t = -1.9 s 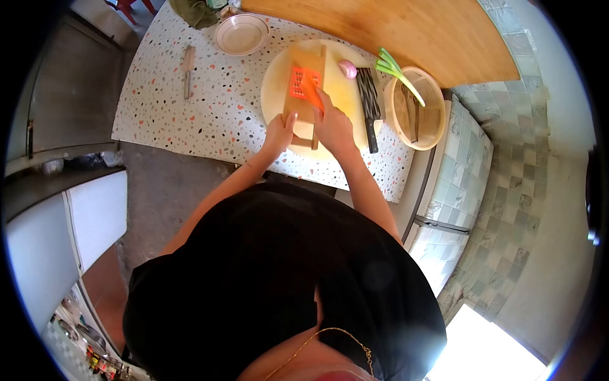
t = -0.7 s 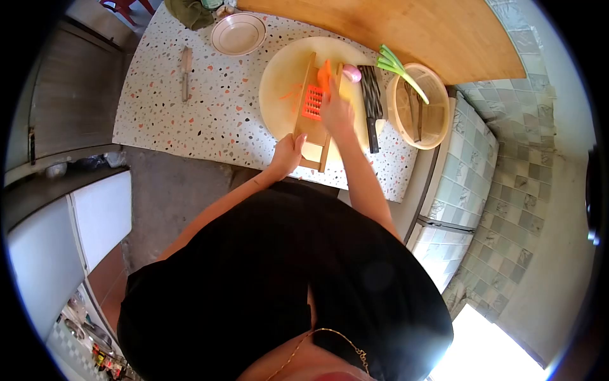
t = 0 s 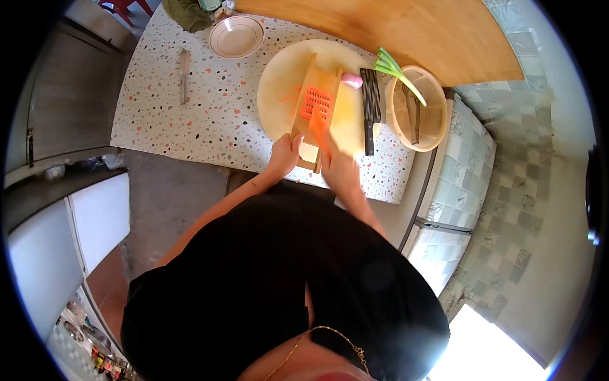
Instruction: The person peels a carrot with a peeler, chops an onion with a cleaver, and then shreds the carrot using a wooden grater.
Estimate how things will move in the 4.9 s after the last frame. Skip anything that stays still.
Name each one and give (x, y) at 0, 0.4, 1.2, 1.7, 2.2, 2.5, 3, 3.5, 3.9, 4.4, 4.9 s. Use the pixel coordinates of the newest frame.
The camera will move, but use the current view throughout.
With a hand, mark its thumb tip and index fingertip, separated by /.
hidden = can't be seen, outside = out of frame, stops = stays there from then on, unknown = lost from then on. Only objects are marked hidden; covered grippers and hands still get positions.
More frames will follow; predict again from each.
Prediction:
wooden grater: (314, 110) (316, 110) (311, 96) (309, 92) (320, 107) (320, 105) (322, 109) (322, 114) (322, 113) (314, 105) (321, 121)
peeled carrot: (320, 132) (321, 117) (315, 98) (308, 89) (322, 89) (315, 127) (320, 121) (328, 91) (330, 120) (323, 78) (330, 74)
left hand: (303, 134)/(295, 142) (305, 134)/(297, 145) (295, 112)/(295, 126) (295, 109)/(295, 124) (307, 128)/(301, 141) (305, 123)/(301, 138) (308, 129)/(302, 143) (308, 132)/(300, 145) (306, 132)/(299, 142) (301, 125)/(296, 140) (304, 139)/(299, 150)
right hand: (324, 147)/(327, 125) (324, 132)/(328, 112) (314, 117)/(319, 97) (309, 105)/(312, 87) (321, 104)/(326, 89) (319, 143)/(322, 121) (323, 134)/(325, 116) (329, 103)/(333, 89) (329, 131)/(332, 119) (322, 87)/(327, 78) (328, 85)/(331, 79)

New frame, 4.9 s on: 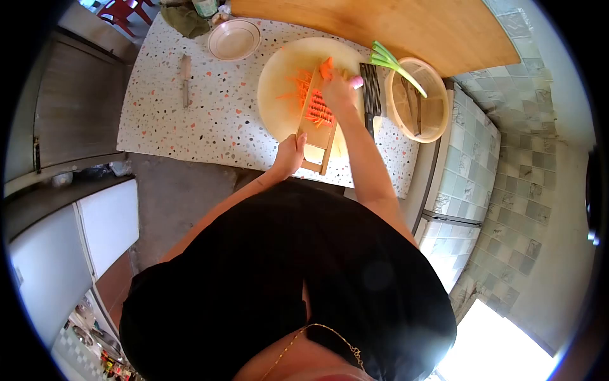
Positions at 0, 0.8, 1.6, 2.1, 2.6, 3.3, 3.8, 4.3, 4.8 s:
wooden grater: (321, 116) (309, 99) (321, 107) (323, 103) (324, 108) (324, 105) (325, 108) stops
peeled carrot: (326, 70) (320, 131) (327, 99) (326, 115) (330, 96) (322, 129) (327, 112) (330, 80) (329, 78)
left hand: (304, 134)/(301, 146) (293, 115)/(289, 126) (304, 124)/(299, 136) (307, 120)/(302, 133) (309, 126)/(302, 135) (309, 121)/(303, 134) (309, 126)/(303, 136) stops
right hand: (325, 81)/(328, 75) (328, 145)/(334, 129) (324, 110)/(320, 97) (327, 125)/(332, 108) (328, 101)/(332, 89) (323, 138)/(327, 124) (328, 118)/(332, 110) (328, 86)/(333, 77) (324, 90)/(332, 78)

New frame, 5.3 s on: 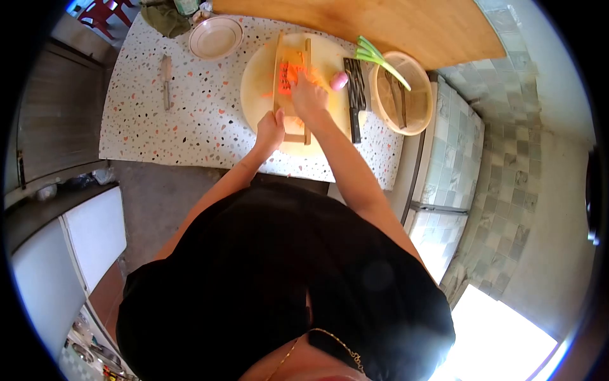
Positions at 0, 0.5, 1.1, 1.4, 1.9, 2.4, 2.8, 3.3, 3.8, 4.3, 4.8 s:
wooden grater: (292, 87) (277, 78) (286, 93) (245, 74) (250, 86) (282, 95) (282, 93) (283, 89) (285, 96) stops
peeled carrot: (294, 75) (279, 63) (312, 51) (279, 93) (309, 86) (287, 112) (285, 111) (284, 79) (294, 85) (296, 100) (297, 82)
left hand: (282, 106)/(279, 120) (270, 95)/(270, 112) (270, 109)/(267, 123) (225, 97)/(226, 113) (235, 107)/(239, 124) (266, 113)/(268, 128) (270, 113)/(269, 127) (271, 109)/(270, 124) (272, 115)/(270, 128) stops
right hand: (291, 82)/(301, 77) (274, 68)/(287, 63) (308, 56)/(319, 61) (279, 98)/(283, 105) (315, 86)/(312, 99) (288, 123)/(296, 113) (283, 124)/(288, 114) (280, 92)/(287, 89) (301, 85)/(305, 89) (301, 109)/(303, 107) (295, 88)/(303, 78)

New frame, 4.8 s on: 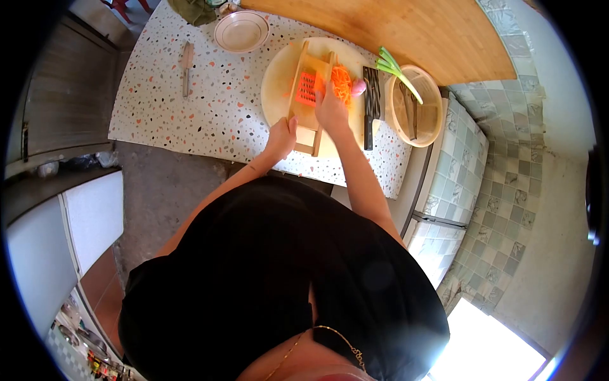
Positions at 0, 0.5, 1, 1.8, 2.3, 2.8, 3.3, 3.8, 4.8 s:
wooden grater: (308, 96) (311, 100) (314, 102) (318, 103) stops
peeled carrot: (320, 85) (321, 86) (319, 80) (318, 111) (322, 101) (320, 88) (321, 86) (339, 96) (318, 110)
right hand: (318, 90)/(326, 82) (318, 88)/(330, 83) (315, 83)/(327, 80) (315, 119)/(324, 115) (317, 107)/(326, 105) (322, 97)/(326, 94) (323, 90)/(327, 86) (347, 91)/(337, 102) (315, 112)/(324, 93)

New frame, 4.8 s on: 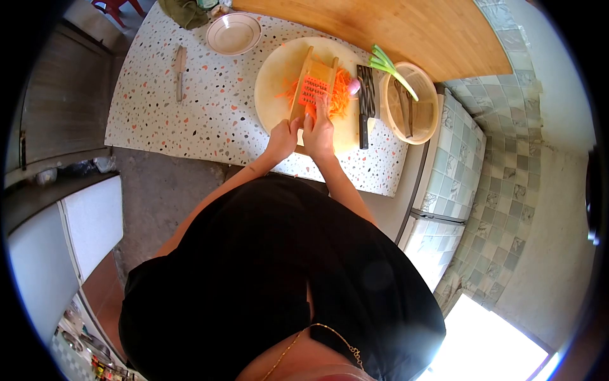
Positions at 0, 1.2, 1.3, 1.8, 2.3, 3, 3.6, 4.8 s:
peeled carrot: (311, 110) (309, 99) (309, 98) hidden hidden (319, 78) (310, 120) (308, 107)
left hand: (297, 117)/(292, 129) (295, 119)/(288, 130) (293, 117)/(287, 129) (294, 120)/(288, 131) (295, 129)/(288, 140) (292, 124)/(285, 135) (292, 121)/(285, 131) (299, 121)/(291, 130)
right hand: (308, 113)/(317, 94) (310, 76)/(308, 66) (305, 95)/(304, 82) (304, 77)/(309, 63) (318, 61)/(328, 53) (321, 80)/(328, 82) (310, 127)/(319, 122) (306, 112)/(314, 111)

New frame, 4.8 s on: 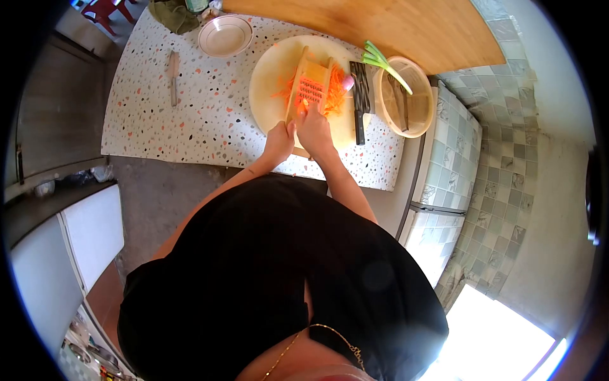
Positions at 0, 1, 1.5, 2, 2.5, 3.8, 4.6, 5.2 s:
peeled carrot: (304, 106) (323, 69) (314, 99) (321, 94) (310, 92) (316, 106) (315, 86) (315, 74)
right hand: (301, 110)/(309, 109) (320, 74)/(333, 65) (306, 112)/(316, 102) (316, 96)/(326, 90) (302, 107)/(313, 93) (308, 108)/(320, 100) (301, 64)/(313, 54) (317, 62)/(324, 64)

